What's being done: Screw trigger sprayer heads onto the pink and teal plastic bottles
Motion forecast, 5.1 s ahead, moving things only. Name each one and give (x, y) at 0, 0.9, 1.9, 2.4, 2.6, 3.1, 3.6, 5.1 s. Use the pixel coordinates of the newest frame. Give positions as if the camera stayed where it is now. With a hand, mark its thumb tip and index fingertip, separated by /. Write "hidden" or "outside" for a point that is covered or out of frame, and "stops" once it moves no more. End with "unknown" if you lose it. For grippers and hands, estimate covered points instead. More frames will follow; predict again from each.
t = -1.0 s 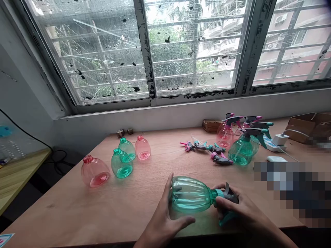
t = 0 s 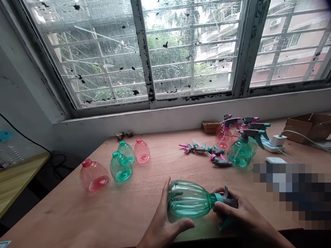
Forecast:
left hand: (192, 221)/(170, 178) (193, 223)/(171, 177) (190, 224)/(171, 177) (189, 226)/(171, 177) (184, 222)/(169, 178) (190, 225)/(169, 179) (193, 222)/(171, 179) (192, 220)/(173, 179)

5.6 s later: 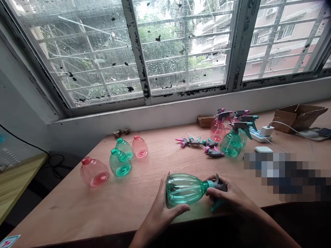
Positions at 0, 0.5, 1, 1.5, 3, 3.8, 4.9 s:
left hand: (187, 205)/(169, 171) (186, 203)/(169, 171) (191, 212)/(173, 175) (191, 210)/(174, 175) (186, 205)/(167, 170) (187, 206)/(169, 170) (188, 207)/(169, 168)

